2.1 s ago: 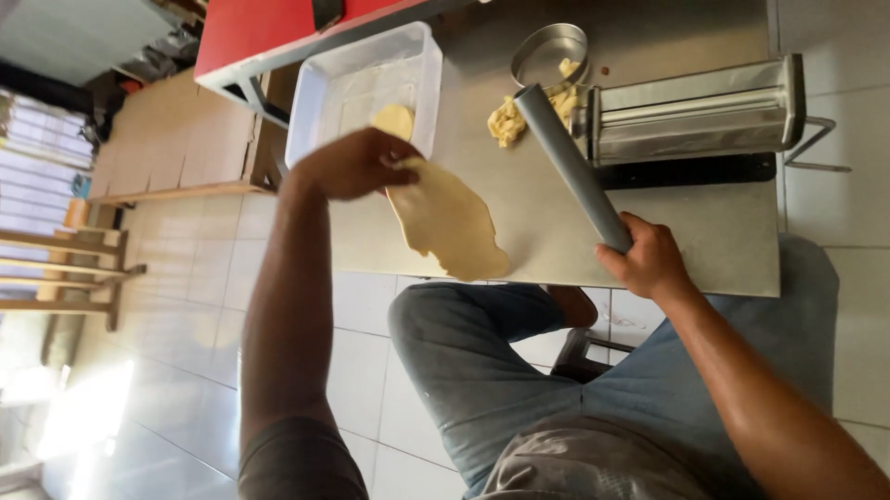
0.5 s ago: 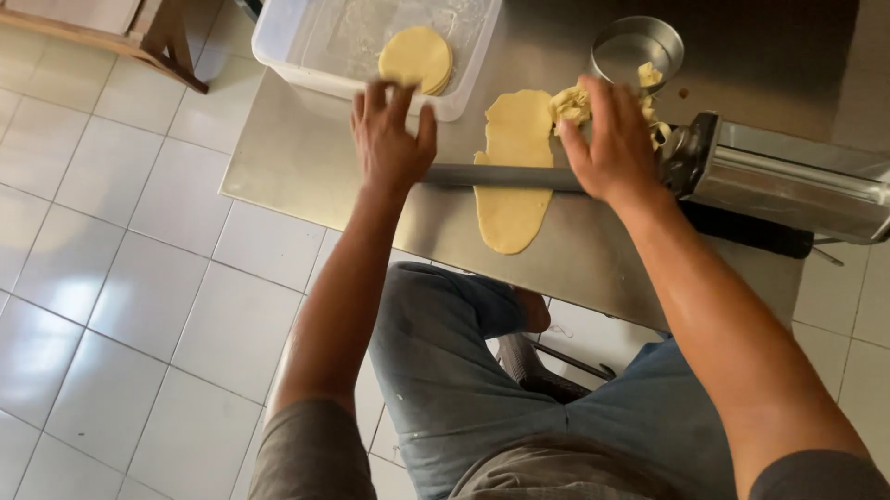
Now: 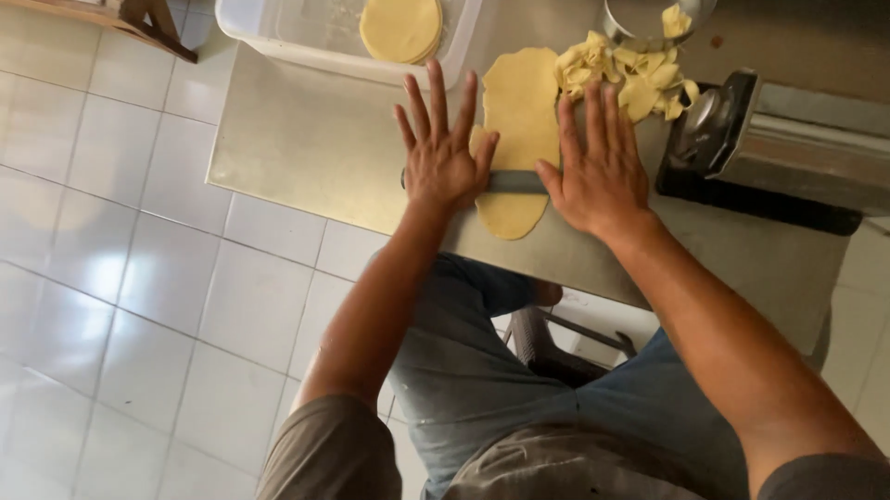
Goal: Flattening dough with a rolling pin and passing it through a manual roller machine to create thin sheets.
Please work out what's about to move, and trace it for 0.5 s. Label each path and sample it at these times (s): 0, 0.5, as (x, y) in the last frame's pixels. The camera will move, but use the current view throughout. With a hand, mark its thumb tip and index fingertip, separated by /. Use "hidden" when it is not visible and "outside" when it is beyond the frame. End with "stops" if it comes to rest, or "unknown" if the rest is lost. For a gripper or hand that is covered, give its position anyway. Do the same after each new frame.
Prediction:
gray rolling pin: (512, 182) (519, 249)
left hand: (498, 133)/(468, 73) (493, 268)/(468, 211)
right hand: (536, 161)/(563, 95) (547, 298)/(563, 238)

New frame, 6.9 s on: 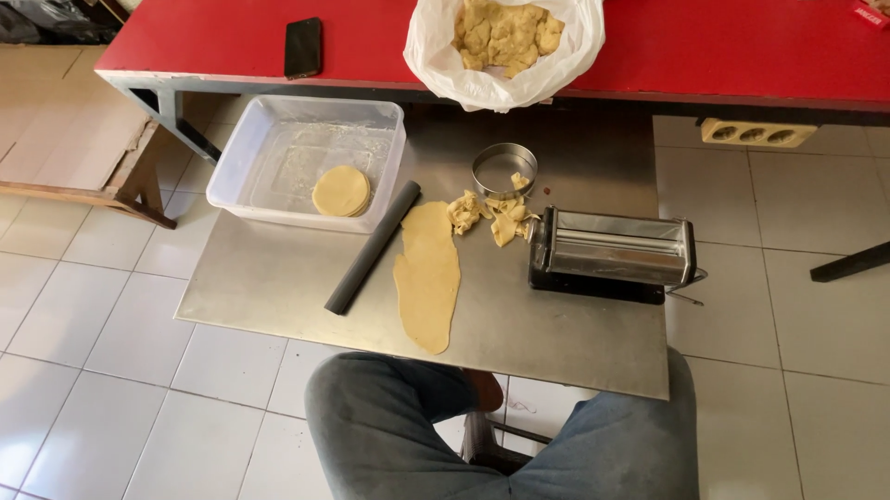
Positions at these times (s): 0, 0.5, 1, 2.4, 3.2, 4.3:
flat yellow dough sheet: (427, 275) (427, 275) (427, 275) (427, 275) (433, 278) (493, 339)
clump of dough scraps: (466, 211) (466, 211) (466, 211) (461, 215) (472, 164) (472, 164)

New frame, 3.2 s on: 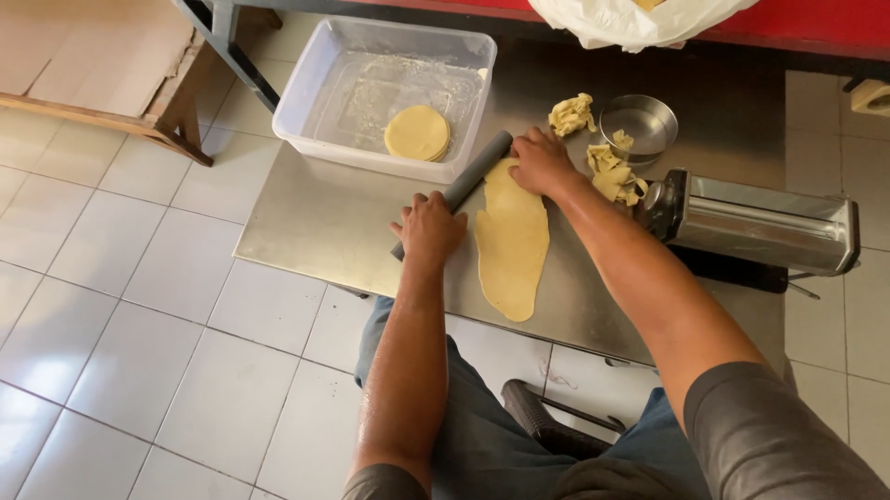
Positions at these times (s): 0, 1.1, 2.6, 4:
flat yellow dough sheet: (512, 239) (686, 316) (888, 102) (820, 133)
metal crank handle of the roller machine: (802, 285) hidden (810, 229) (798, 292)
left hand: (462, 218)/(445, 215) (644, 304)/(724, 267) (872, 76)/(857, 105) (792, 91)/(800, 103)
right hand: (511, 171)/(515, 156) (759, 248)/(739, 239) (828, 203)/(825, 193) (773, 337)/(782, 333)

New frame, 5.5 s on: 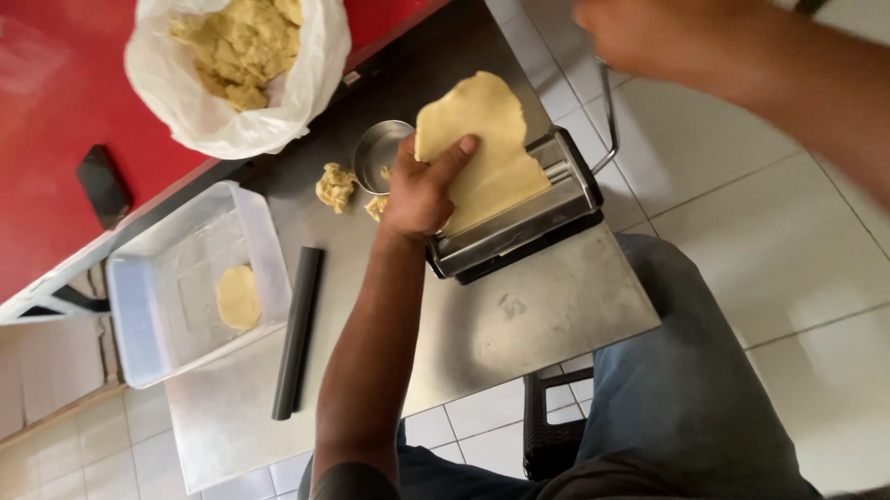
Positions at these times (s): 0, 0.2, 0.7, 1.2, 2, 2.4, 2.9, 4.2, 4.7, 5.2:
flat yellow dough sheet: (484, 156) (481, 160) (492, 169) (495, 171) (500, 178) (505, 181) (511, 185) (506, 208) (516, 228) (525, 248)
metal crank handle of the roller machine: (609, 114) (599, 171) (608, 115) (647, 162) (584, 111) (648, 187) (632, 197) (606, 108) (665, 217) (602, 172)
left hand: (473, 142)/(479, 130) (465, 150)/(472, 135) (473, 161)/(480, 147) (484, 162)/(493, 142) (494, 174)/(489, 152) (493, 178)/(494, 155) (492, 190)/(507, 165) (519, 250)/(521, 247) (511, 250)/(511, 242) (525, 271)/(521, 262)
right hand: (626, 50)/(630, 58) (598, 161)/(595, 160) (620, 42)/(619, 53) (711, 138)/(718, 150) (558, 53)/(583, 53) (712, 205)/(730, 223) (646, 246)/(657, 240) (603, 22)/(598, 34) (700, 267)/(712, 263) (596, 169)/(598, 165)

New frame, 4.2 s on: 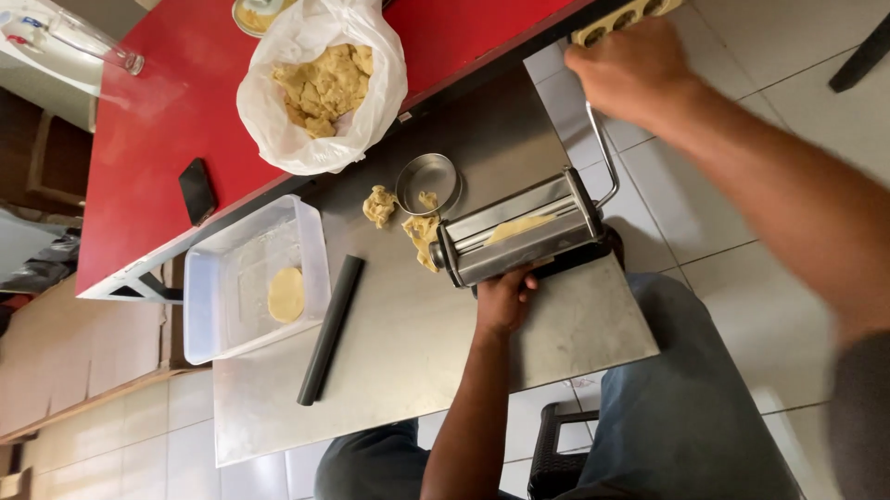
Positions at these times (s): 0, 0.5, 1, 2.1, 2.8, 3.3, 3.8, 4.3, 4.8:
flat yellow dough sheet: (517, 228) (525, 247) (532, 266) (550, 311) (643, 414) (752, 480) (627, 496) (411, 394) (408, 376)
metal crank handle of the roller machine: (602, 146) (644, 238) (608, 205) (599, 229) stops
left hand: (526, 266)/(528, 264) (520, 267)/(521, 260) (531, 286)/(528, 278) (540, 413)/(550, 393) (464, 322)/(529, 281) (494, 300)/(547, 282) (399, 379)/(450, 338) (267, 438)/(295, 376) (258, 437)/(273, 374)
right hand: (605, 78)/(602, 87) (683, 290)/(694, 287) (606, 203)/(610, 201) (611, 291)/(559, 289) (824, 460)/(709, 461) unknown

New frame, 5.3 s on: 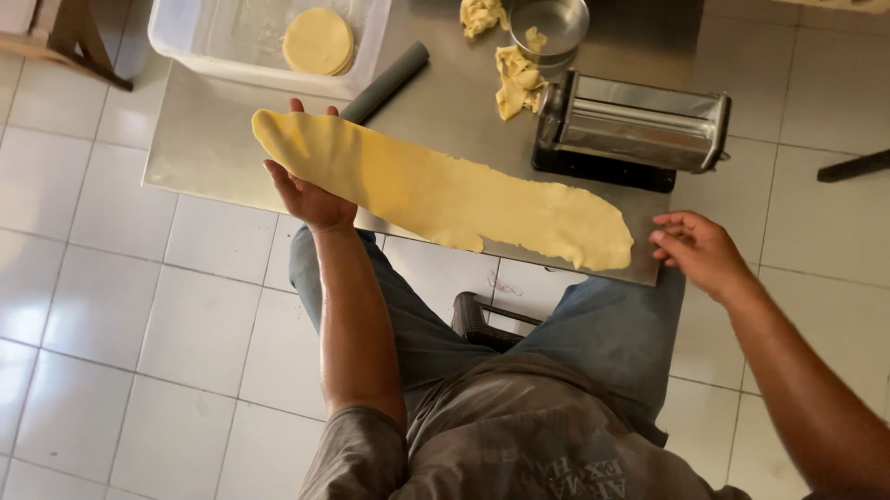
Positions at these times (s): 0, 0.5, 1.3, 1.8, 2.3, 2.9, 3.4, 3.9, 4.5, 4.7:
flat yellow dough sheet: (442, 194) (426, 183) (419, 195) (410, 198) (435, 195) (496, 205) (525, 214) (540, 219) stops
left hand: (269, 162)/(288, 109) (242, 134)/(260, 62) (279, 121)/(307, 69) (260, 124)/(289, 71) (375, 174)/(358, 86) (425, 130)/(426, 109) (434, 129)/(433, 117) (459, 165)/(458, 136) (484, 208)/(469, 158) (489, 212)/(476, 161)
right hand: (655, 235)/(652, 221) (523, 259)/(554, 202) (470, 239)/(466, 242) (476, 255)/(471, 248) (474, 223)/(468, 195) (536, 195)/(534, 188) (599, 220)/(596, 211) (650, 229)/(654, 218) (577, 240)/(617, 204) (577, 242)/(615, 205)

